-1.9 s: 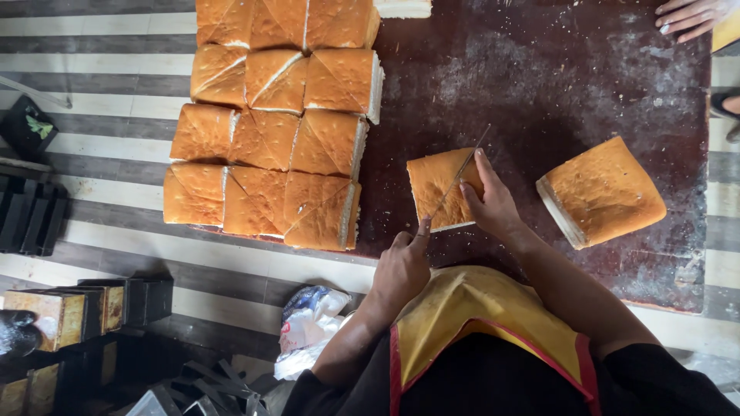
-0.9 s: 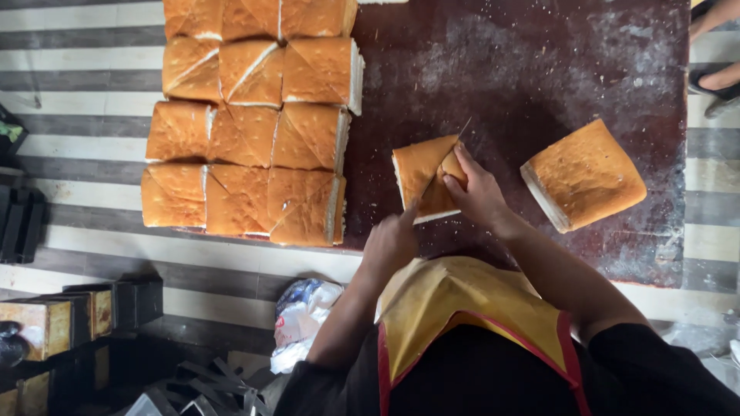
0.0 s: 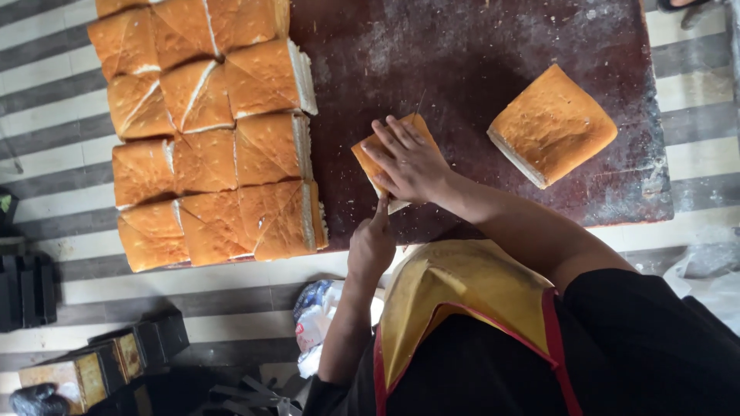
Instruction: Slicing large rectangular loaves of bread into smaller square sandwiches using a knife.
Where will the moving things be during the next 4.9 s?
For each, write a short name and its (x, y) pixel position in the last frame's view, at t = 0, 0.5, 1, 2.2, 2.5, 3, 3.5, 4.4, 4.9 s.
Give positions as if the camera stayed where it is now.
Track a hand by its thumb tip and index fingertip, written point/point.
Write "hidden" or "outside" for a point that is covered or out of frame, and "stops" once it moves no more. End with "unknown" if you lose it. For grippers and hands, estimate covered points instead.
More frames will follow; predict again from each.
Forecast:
long bread knife with black handle: (386, 192) (389, 190) (386, 198) (382, 200) (368, 237) (380, 201) stops
square stack of layered bread: (399, 159) (404, 157) (405, 164) (408, 150) (402, 146) (409, 151) (417, 159) (416, 159) (422, 156)
left hand: (382, 229)/(383, 198) (385, 230)/(384, 199) (380, 234)/(383, 206) (383, 237)/(380, 201) (372, 299)/(359, 263) (370, 290)/(368, 264) (354, 275)/(353, 248) (347, 282)/(351, 259) (359, 246)/(356, 228)
right hand: (375, 180)/(365, 145) (377, 179)/(365, 146) (378, 178)/(365, 147) (360, 186)/(349, 151) (356, 185)/(341, 152) (400, 152)/(411, 137) (429, 168)/(435, 162) (430, 178)/(439, 171) (435, 164)/(440, 162)

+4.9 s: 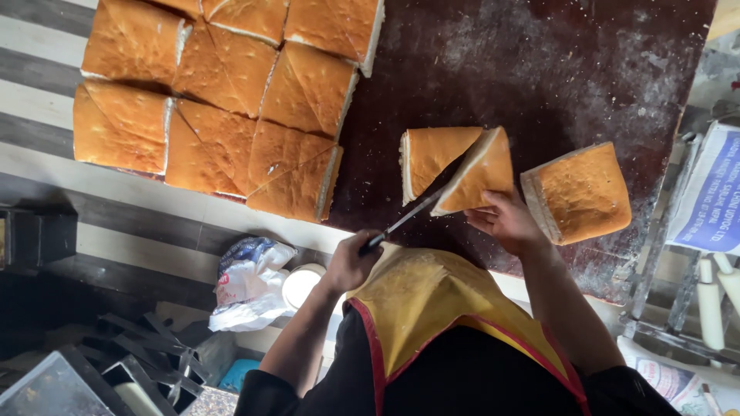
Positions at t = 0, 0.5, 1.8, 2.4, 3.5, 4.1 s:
long bread knife with black handle: (419, 206) (462, 63) (382, 95) (408, 92) (461, 187) (470, 180)
square stack of layered bread: (458, 169) (468, 146) outside stops
square stack of layered bread: (577, 193) (577, 193) (577, 193) (584, 190) (458, 167) (455, 166)
left hand: (381, 248)/(383, 228) (436, 151)/(435, 141) (398, 159)/(396, 158) (406, 163)/(405, 159) (432, 257)/(430, 228) (439, 245)/(446, 210)
right hand: (487, 193)/(484, 188) (480, 168)/(457, 173) (468, 9)/(480, 0) (614, 207)/(615, 198) (486, 162)/(504, 123) (475, 166)/(495, 127)

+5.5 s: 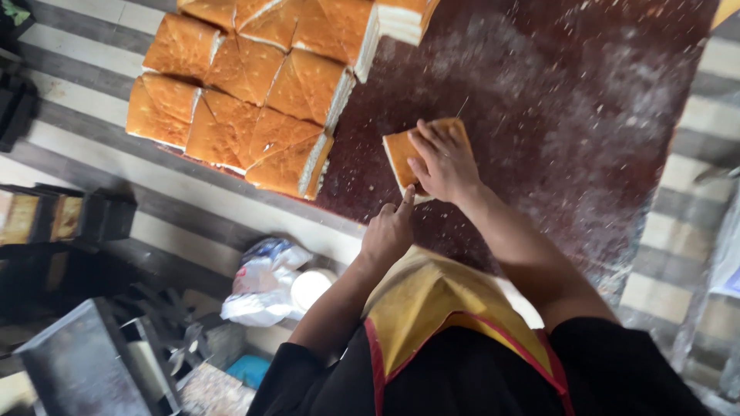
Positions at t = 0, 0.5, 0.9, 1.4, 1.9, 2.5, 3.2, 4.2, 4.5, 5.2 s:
long bread knife with black handle: (421, 180) (421, 174) (414, 180) (406, 188) hidden hidden (385, 229) (417, 184) (414, 191) (390, 73)
square stack of layered bread: (428, 158) (434, 149) (432, 151) (407, 172) (397, 162) (397, 163) (404, 172) (432, 161) (435, 166) (404, 129)
left hand: (406, 218)/(408, 184) (407, 213)/(413, 185) (404, 217)/(413, 188) (394, 225)/(403, 197) (394, 216)/(399, 200) (374, 242)/(381, 213) (359, 319)/(356, 290) (388, 253)/(395, 219) (383, 246)/(391, 216) (380, 148)/(382, 139)
right hand: (412, 158)/(416, 128) (405, 161)/(411, 122) (405, 160)/(411, 121) (387, 173)/(390, 134) (380, 161)/(382, 122) (377, 168)/(381, 128) (394, 167)/(402, 125) (456, 164)/(458, 149) (462, 181)/(473, 164) (432, 146)/(437, 143)

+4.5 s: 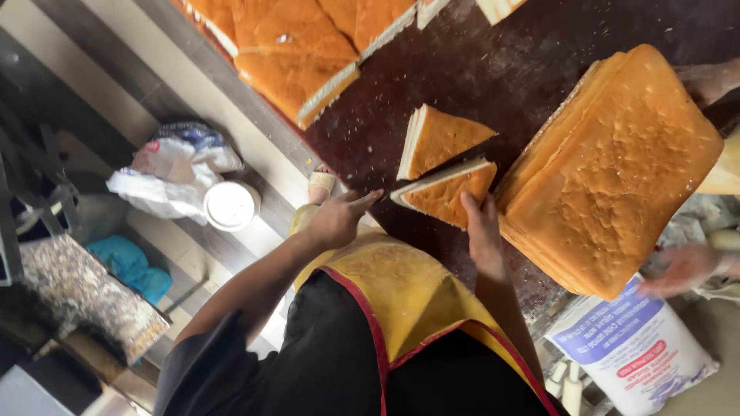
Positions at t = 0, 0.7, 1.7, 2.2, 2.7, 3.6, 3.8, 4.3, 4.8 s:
long bread knife with black handle: (419, 178) (467, 45) (424, 90) (598, 142) (594, 137) (489, 87) (479, 79) (509, 99) (424, 117)
square stack of layered bread: (445, 165) (446, 87) (502, 11) stops
large rectangular stack of bread sheets: (610, 171) (610, 171) (610, 171) (606, 188) (632, 175) (530, 161) (528, 160) (510, 192) (508, 215)
left hand: (356, 213)/(381, 189) (412, 117)/(416, 109) (397, 164)/(394, 156) (526, 203)/(536, 193) (521, 195)/(526, 187) (460, 160)/(459, 152) (451, 163)/(454, 153) (436, 167)/(450, 159) (375, 156)/(368, 144)
right hand: (464, 194)/(474, 184) (456, 146)/(457, 145) (562, 184)/(565, 157) (617, 235)/(619, 222) unknown

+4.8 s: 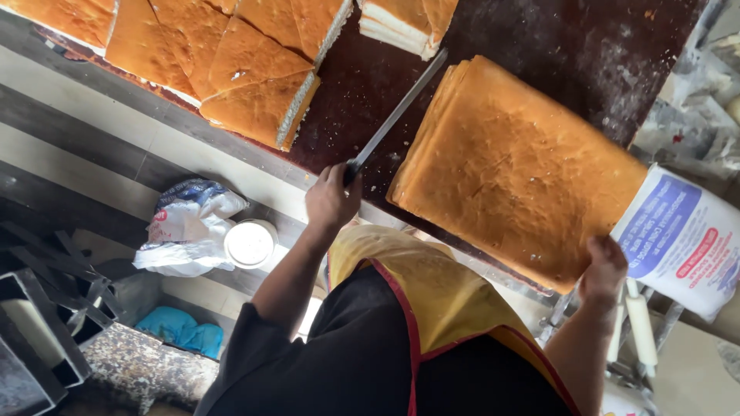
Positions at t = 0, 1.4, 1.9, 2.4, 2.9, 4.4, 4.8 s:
long bread knife with black handle: (393, 118) (363, 124) stops
large rectangular stack of bread sheets: (518, 173) (530, 148) (521, 154) (524, 151) (491, 172) (498, 144) (511, 131)
left hand: (361, 175)/(350, 164) (414, 129)/(404, 120) (394, 106)/(380, 85) (399, 107)/(387, 88) (407, 121)/(400, 107) (444, 94)/(430, 58) (524, 43)/(497, 37)
right hand: (592, 238)/(594, 228) (583, 188)/(576, 188) (592, 199)/(607, 169) (595, 199)/(625, 162) (565, 166)/(571, 142) (596, 132)/(606, 116) (542, 74)/(538, 81)

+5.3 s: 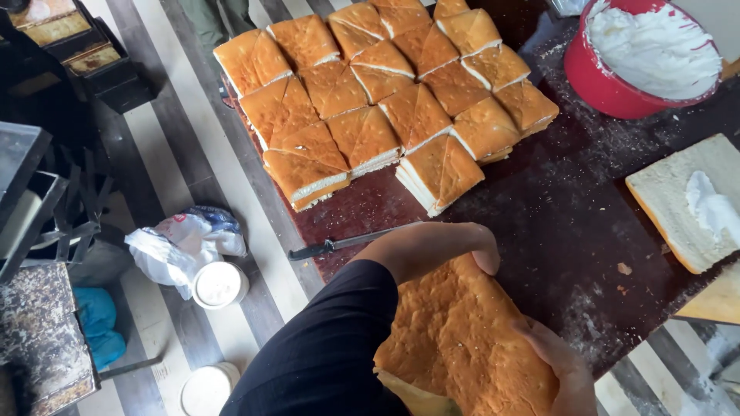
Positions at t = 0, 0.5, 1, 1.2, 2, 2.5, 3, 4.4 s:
large rectangular stack of bread sheets: (465, 341) (477, 329) (480, 334) (480, 331) (481, 335) (443, 374) (455, 373) (462, 317)
left hand: (488, 271)/(485, 269) (510, 303)/(500, 304) (501, 284)/(496, 280) (492, 277)/(488, 273) (419, 193)/(419, 189) (465, 278)/(466, 276) (499, 308)/(484, 299) (502, 305)/(500, 292)
right hand: (510, 319)/(509, 318) (518, 323)/(519, 323) (528, 332)/(535, 335) (527, 328)/(537, 333) (537, 340)/(529, 332) (520, 362)/(515, 358) (513, 321)/(502, 338) (534, 321)/(540, 313)

